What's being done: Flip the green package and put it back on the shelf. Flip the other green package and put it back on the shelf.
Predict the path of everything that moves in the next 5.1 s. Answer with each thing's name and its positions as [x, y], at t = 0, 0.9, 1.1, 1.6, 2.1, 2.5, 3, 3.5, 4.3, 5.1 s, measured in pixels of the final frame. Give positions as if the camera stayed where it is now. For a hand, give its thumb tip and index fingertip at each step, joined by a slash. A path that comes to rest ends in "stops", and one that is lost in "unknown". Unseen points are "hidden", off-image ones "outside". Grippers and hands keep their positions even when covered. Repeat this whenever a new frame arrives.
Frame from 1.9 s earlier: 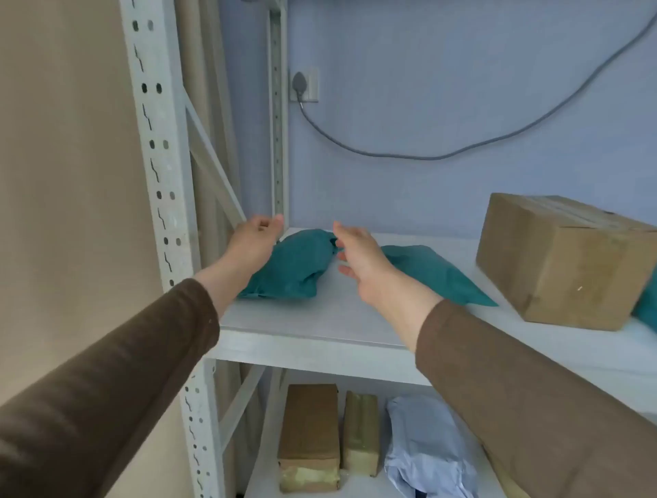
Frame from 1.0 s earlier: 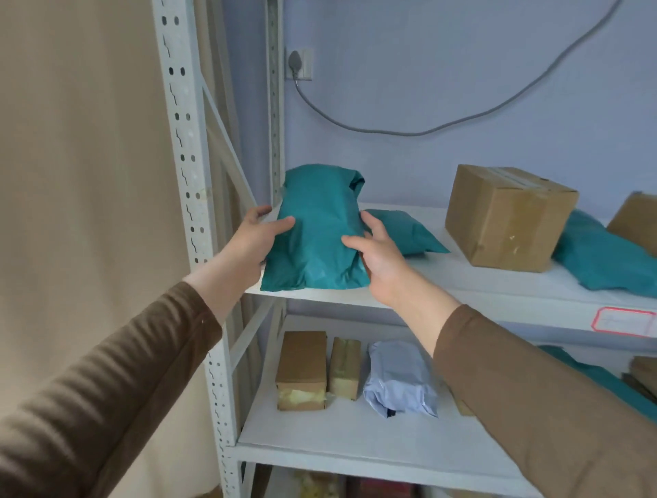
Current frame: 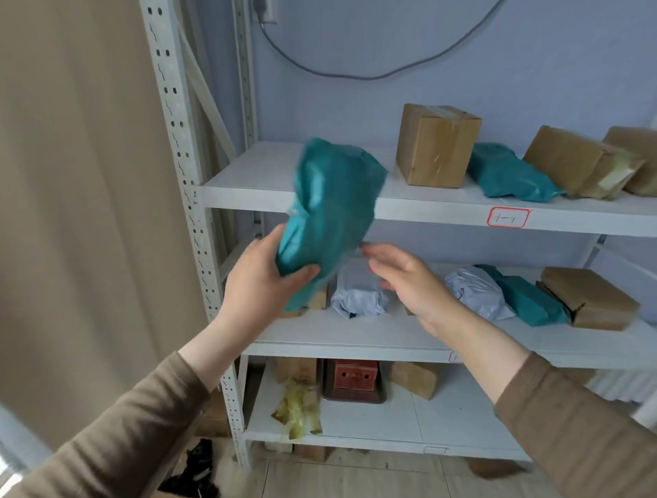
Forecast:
green plastic mailer package: [331, 216] [364, 255] [362, 234] [287, 153] [264, 155] stops
green plastic mailer package: [347, 155] [347, 155] [347, 155] [347, 155] [347, 155] [347, 155] [346, 155] [354, 185] [419, 227] [378, 210]
left hand: [315, 264]/[302, 229] [306, 265]/[292, 220] [351, 260]/[331, 237] [276, 171]/[267, 160] [250, 164]/[242, 161] [289, 118]/[277, 104] [341, 157]/[330, 152] [349, 207]/[350, 196] [396, 255]/[400, 205] [378, 221]/[363, 208]
right hand: [369, 263]/[358, 249] [383, 278]/[382, 242] [375, 255]/[382, 230] [308, 173]/[304, 161] [282, 166]/[277, 159] [327, 123]/[336, 109] [352, 152]/[366, 155] [376, 216]/[395, 183] [419, 236]/[403, 231] [395, 236]/[411, 208]

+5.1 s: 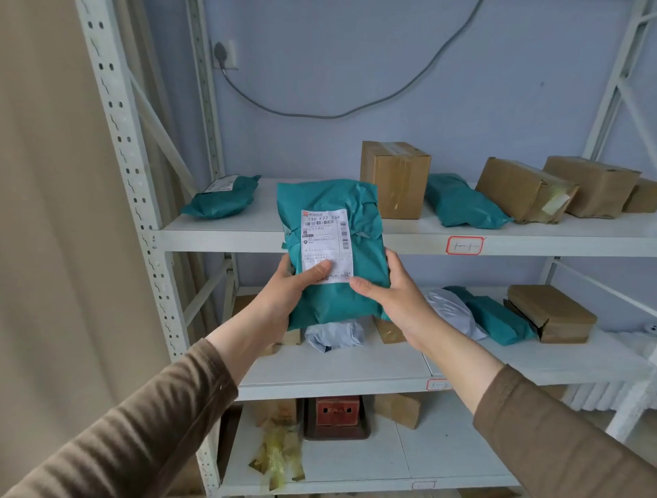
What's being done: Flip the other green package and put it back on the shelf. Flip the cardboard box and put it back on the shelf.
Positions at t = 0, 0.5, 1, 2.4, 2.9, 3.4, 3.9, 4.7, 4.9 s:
green plastic mailer package: [333, 252] [315, 185] [301, 195] stops
large cardboard box: [396, 178] [396, 178] [396, 178] [421, 157] [431, 177] [446, 198] [472, 236] [418, 184] [395, 187]
left hand: [333, 264]/[319, 249] [305, 200]/[295, 185] [289, 194]/[276, 176] [426, 170]/[424, 147] [406, 184]/[406, 184] [396, 218]/[417, 224] [452, 251]/[439, 248] [411, 169]/[410, 173] [388, 157]/[383, 169]
right hand: [350, 277]/[365, 246] [330, 200]/[336, 193] [327, 198]/[323, 185] [475, 181]/[452, 179] [486, 193]/[473, 187] [490, 228]/[507, 185] [531, 284]/[536, 249] [461, 167]/[453, 167] [431, 171]/[423, 170]

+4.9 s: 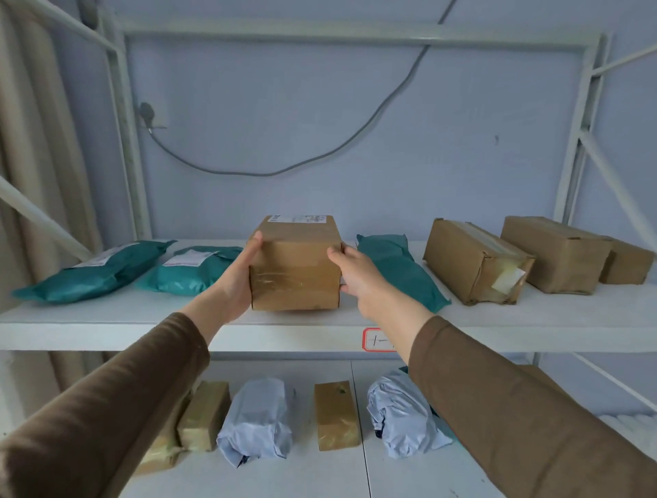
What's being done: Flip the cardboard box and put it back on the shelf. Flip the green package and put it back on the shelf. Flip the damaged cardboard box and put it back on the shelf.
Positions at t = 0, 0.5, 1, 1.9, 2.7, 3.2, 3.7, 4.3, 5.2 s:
long green plastic mailer package: [400, 269] [400, 269] [396, 275] [463, 300] outside [634, 496] [506, 312] [392, 272] [393, 269]
left hand: [268, 231]/[278, 242] [286, 208]/[265, 188] [384, 257]/[370, 251] [441, 297]/[443, 294] outside/[639, 496] [537, 444]/[570, 402] [525, 375]/[453, 324] [398, 274]/[376, 270] [484, 228]/[449, 238]
right hand: [328, 247]/[328, 243] [359, 228]/[365, 221] [405, 253]/[417, 255] [494, 312]/[494, 281] unknown

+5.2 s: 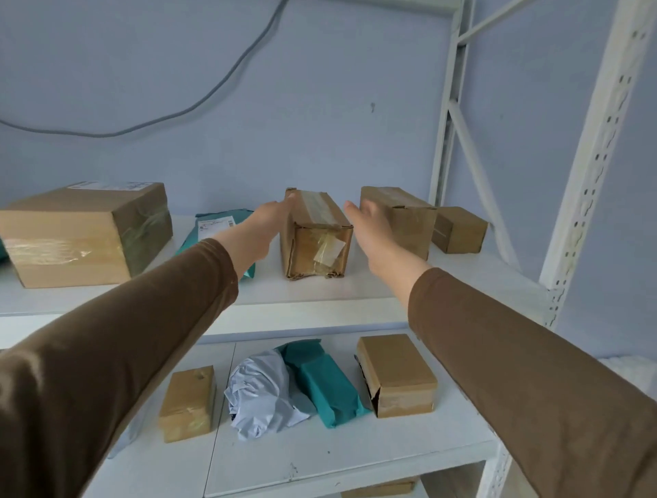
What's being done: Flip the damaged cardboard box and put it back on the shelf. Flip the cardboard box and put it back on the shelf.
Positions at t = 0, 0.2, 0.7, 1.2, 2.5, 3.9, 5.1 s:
damaged taped cardboard box: [315, 233] [317, 231] [366, 233] [521, 317] [421, 353] [319, 235] [317, 238]
medium cardboard box: [400, 219] [400, 219] [400, 219] [400, 219] [400, 219] [400, 219] [480, 229]
left hand: [296, 195]/[277, 208] [308, 202]/[303, 226] [351, 224]/[338, 210] [593, 430]/[490, 324] [368, 341]/[427, 365] [308, 207]/[279, 210] [507, 255]/[478, 227]
right hand: [347, 200]/[360, 200] [339, 207]/[340, 228] [385, 229]/[370, 231] [532, 345]/[474, 336] [533, 446]/[469, 339] [348, 213]/[347, 217] [563, 248]/[513, 246]

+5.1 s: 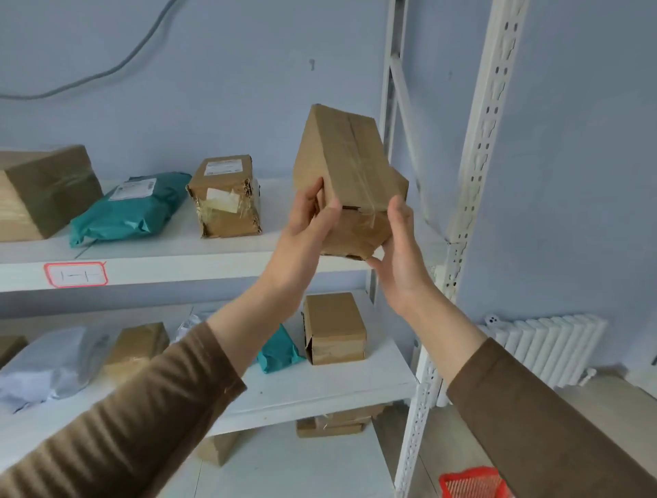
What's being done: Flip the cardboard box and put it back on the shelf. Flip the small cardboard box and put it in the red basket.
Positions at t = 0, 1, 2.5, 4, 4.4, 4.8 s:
medium cardboard box: [347, 181] [353, 316] [386, 297] [314, 191] stops
small cardboard box: [384, 190] [384, 190] [384, 190] [384, 190] [386, 189] [412, 176]
left hand: [336, 200]/[327, 177] [297, 345]/[330, 335] [338, 310]/[337, 294] [384, 149]/[373, 138] [381, 180]/[384, 190] [405, 195]/[389, 179]
right hand: [388, 193]/[377, 197] [408, 371]/[398, 328] [439, 337]/[438, 318] [406, 168]/[411, 165] [402, 177]/[398, 187] [427, 190]/[429, 189]

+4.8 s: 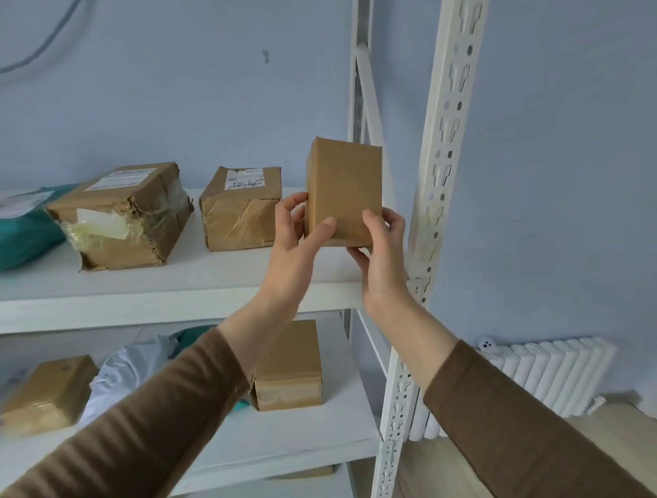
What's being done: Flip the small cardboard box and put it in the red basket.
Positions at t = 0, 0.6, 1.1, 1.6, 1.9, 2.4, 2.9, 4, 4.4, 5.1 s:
small cardboard box: [344, 192] [226, 319] [266, 330] [323, 375] [329, 364] [360, 425] [373, 376] outside outside outside
left hand: [330, 220]/[312, 197] [210, 326]/[265, 315] [269, 365]/[253, 300] [295, 379]/[286, 332] [289, 373]/[288, 330] [306, 355]/[336, 357] [361, 417]/[326, 376] outside outside outside
right hand: [364, 212]/[371, 210] [272, 341]/[266, 304] [353, 339]/[335, 289] [409, 321]/[351, 316] [375, 361]/[355, 319] [409, 417]/[386, 384] [406, 407]/[407, 361] outside outside outside

